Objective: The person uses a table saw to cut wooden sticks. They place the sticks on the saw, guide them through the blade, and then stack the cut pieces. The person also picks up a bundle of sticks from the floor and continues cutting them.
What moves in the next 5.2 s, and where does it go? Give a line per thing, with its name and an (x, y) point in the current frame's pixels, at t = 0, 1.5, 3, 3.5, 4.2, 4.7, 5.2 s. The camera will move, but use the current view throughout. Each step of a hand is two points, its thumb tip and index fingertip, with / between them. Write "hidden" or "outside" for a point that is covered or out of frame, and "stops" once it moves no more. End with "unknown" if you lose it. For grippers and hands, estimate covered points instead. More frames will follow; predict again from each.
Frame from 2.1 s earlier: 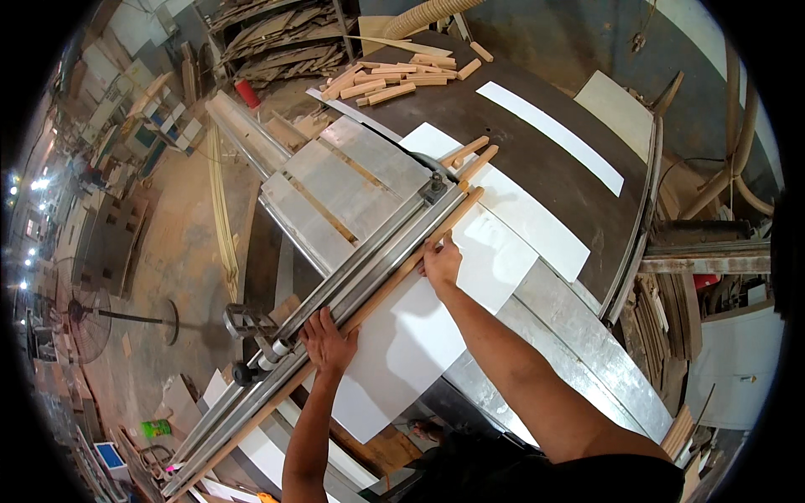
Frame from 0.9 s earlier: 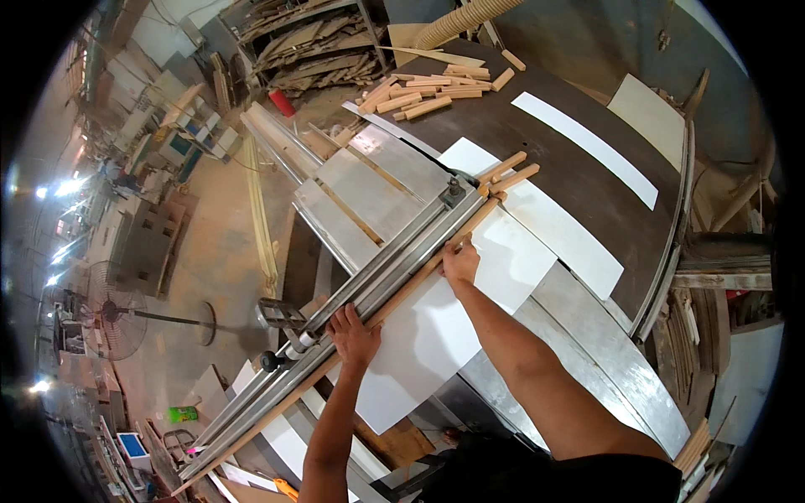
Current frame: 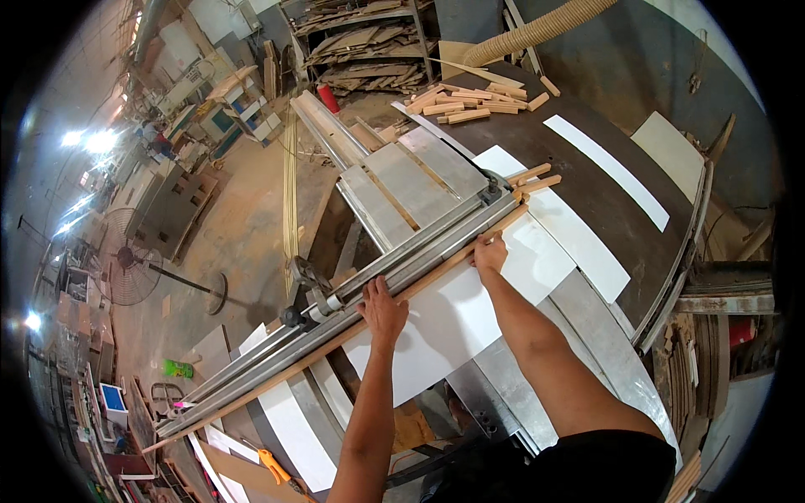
long wooden stick: (391, 302) (271, 411) hidden hidden (471, 331) (520, 294) (572, 222)
left hand: (403, 303)/(381, 278) (341, 429)/(323, 433) unknown
right hand: (482, 235)/(494, 232) (526, 347)/(528, 325) unknown

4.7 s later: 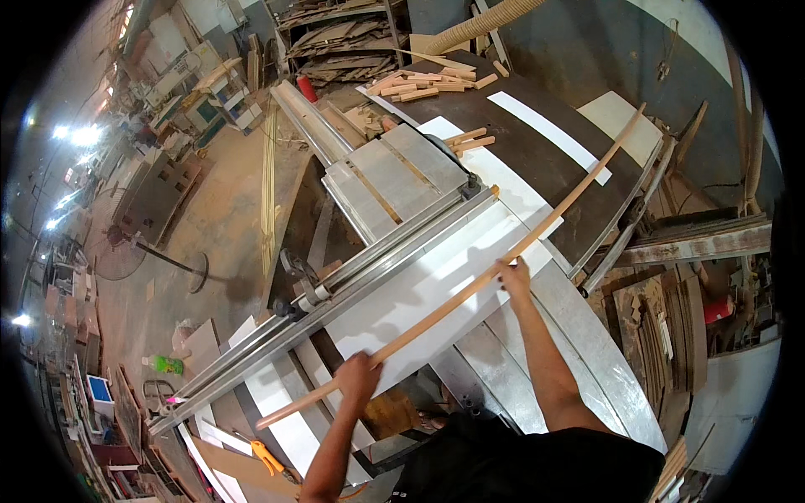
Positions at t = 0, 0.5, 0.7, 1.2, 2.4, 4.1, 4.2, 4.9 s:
long wooden stick: (493, 272) (536, 201) (517, 203) (519, 202) (516, 205) (495, 212) (494, 213) (501, 207)
metal flip stop with black knob: (302, 277) (302, 277) (297, 282) (302, 276) (322, 320) stops
left hand: (381, 364)/(370, 364) (299, 289)/(276, 280) (287, 299)/(283, 296) (296, 284)/(270, 278) (407, 307)/(394, 294) (470, 241)/(445, 218) stops
right hand: (498, 261)/(506, 259) (470, 244)/(491, 240) (467, 236)/(487, 233) (472, 234)/(494, 229) (475, 234)/(491, 233) (528, 202)/(525, 188) (528, 202)/(526, 188) (549, 176)/(545, 164)

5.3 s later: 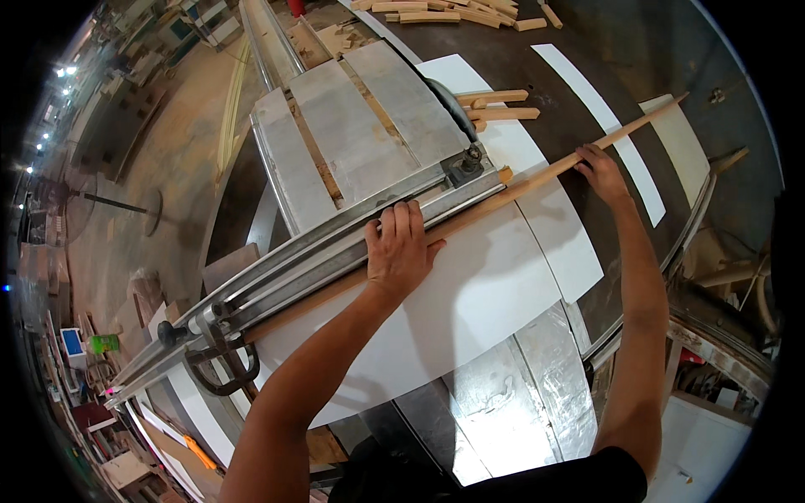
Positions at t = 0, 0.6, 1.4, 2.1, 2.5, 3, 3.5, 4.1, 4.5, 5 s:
long wooden stick: (506, 196) (510, 194) (511, 192) (589, 146) (594, 145) (616, 165) (617, 183) (612, 211) (502, 244) (471, 236)
short cut wooden stick: hidden hidden hidden (388, 256) (386, 253) (384, 262) (381, 263) (371, 264) (416, 361) (432, 386)
left hand: (440, 244)/(411, 203) (440, 244)/(408, 201) (439, 243)/(408, 200) (439, 243)/(408, 200) (438, 243)/(407, 201) (436, 241)/(409, 200) (440, 240)/(413, 197) (402, 289)/(399, 255) (431, 374)/(435, 348) (372, 306)/(338, 266)
right hand: (581, 165)/(580, 149) (581, 163)/(579, 147) (581, 163)/(578, 146) (579, 162)/(576, 145) (579, 162)/(577, 146) (598, 200)/(601, 173) (597, 230)/(598, 199) (570, 290)/(572, 258) (422, 317)/(432, 278) (458, 280)/(454, 260)

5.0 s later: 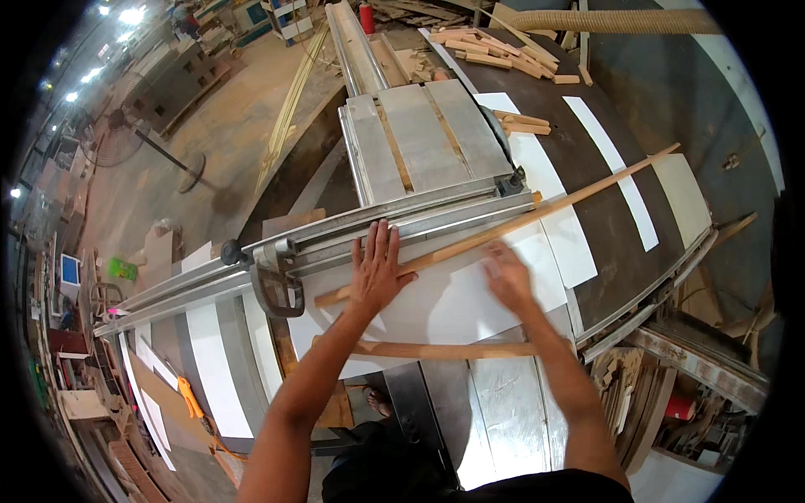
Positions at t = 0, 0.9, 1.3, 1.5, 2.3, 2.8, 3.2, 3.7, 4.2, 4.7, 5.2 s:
long wooden stick: (503, 229) (487, 230) (506, 222) (508, 222) (512, 220) (511, 220) (510, 220) (605, 190) (612, 199) (617, 219) (630, 224)
left hand: (413, 275)/(397, 232) (422, 254)/(408, 212) (482, 238)/(466, 199) (480, 239)/(465, 199) (476, 239)/(461, 200) (475, 239)/(461, 199) (475, 239)/(461, 200) (474, 238)/(461, 199) (474, 236)/(462, 198) (474, 235)/(465, 196) (455, 249)/(463, 217)
right hand: (485, 267)/(485, 250) (584, 209)/(588, 194) (579, 208)/(585, 193) (588, 206)/(593, 190) (592, 203)/(594, 189) (591, 202)/(594, 189) (592, 202)/(595, 188) (592, 203)/(595, 189) (600, 215)/(604, 199) (600, 251)/(602, 227) (630, 234)/(633, 206)

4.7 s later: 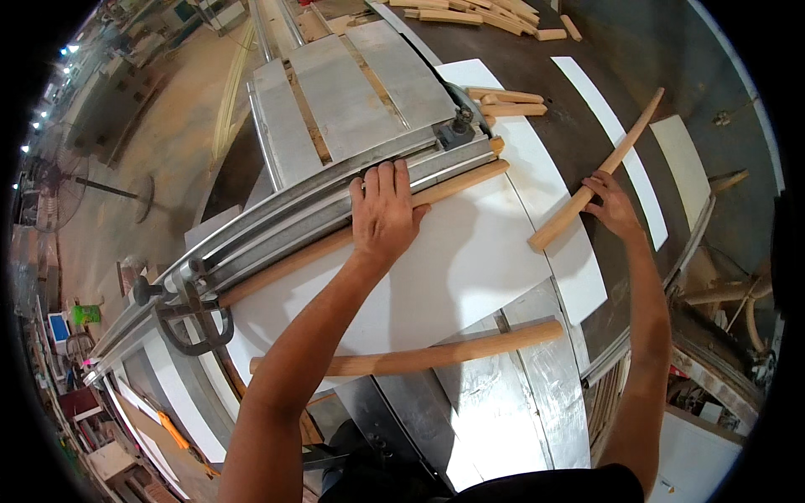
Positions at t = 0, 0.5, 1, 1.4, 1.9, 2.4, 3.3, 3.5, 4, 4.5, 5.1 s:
long wooden stick: (605, 170) (631, 182) (649, 188) (515, 205) (452, 207) (437, 210) (457, 199) (456, 196) (460, 196) stops
short cut wooden stick: (361, 229) (362, 229) (401, 295) (398, 350) (418, 359) stops
left hand: (423, 209)/(402, 162) (401, 230)/(403, 190) (438, 350)/(424, 283) (445, 374)/(440, 340) (356, 258)/(326, 210) (339, 260)/(322, 216) (438, 218)/(411, 172) (435, 218)/(409, 172) stops
right hand: (587, 209)/(586, 180) (631, 195)/(634, 158) (647, 205)/(649, 167) (444, 261)/(455, 228) (507, 208)/(495, 190) (564, 168)/(568, 150) (553, 170)/(560, 152) (559, 165)/(564, 147) (568, 160)/(571, 144) stops

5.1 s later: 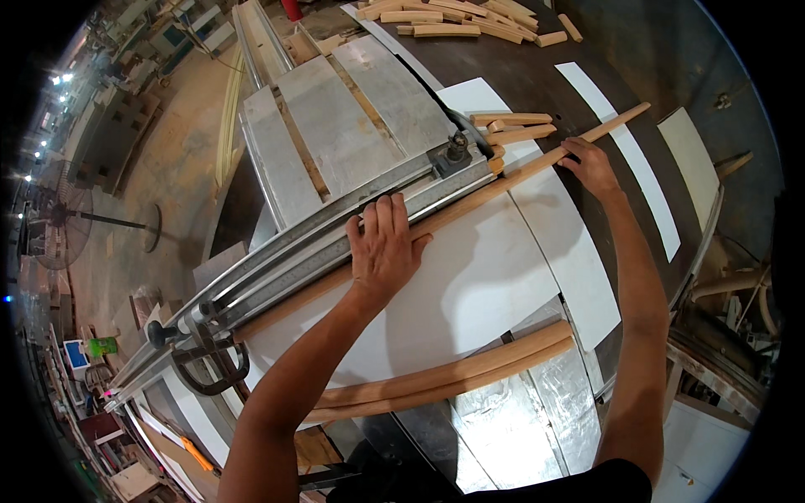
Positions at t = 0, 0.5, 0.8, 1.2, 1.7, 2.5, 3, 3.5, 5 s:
long wooden stick: (458, 209) (581, 141) (586, 145) (609, 189) (620, 213) (576, 221) (447, 271) (409, 277) (431, 285)
short cut wooden stick: hidden (373, 255) (374, 255) (363, 262) (364, 261) (359, 283) (412, 357) (405, 378) (405, 378)
sliding saw table with metal fence: (343, 228) (342, 227) (343, 226) (337, 230) (338, 232) (334, 246) stops
left hand: (426, 239)/(397, 195) (426, 238)/(397, 195) (426, 237)/(397, 194) (423, 235)/(397, 192) (427, 234)/(401, 192) (430, 321)/(399, 260) (472, 397)/(461, 363) (382, 317)/(351, 278) (370, 335)/(352, 306)
right hand: (564, 160)/(566, 142) (564, 160)/(566, 142) (569, 165)/(572, 146) (587, 209)/(592, 186) (601, 236)/(607, 210) (555, 245)/(563, 214) (395, 299)/(401, 271) (470, 262)/(486, 246) (494, 244)/(529, 232)

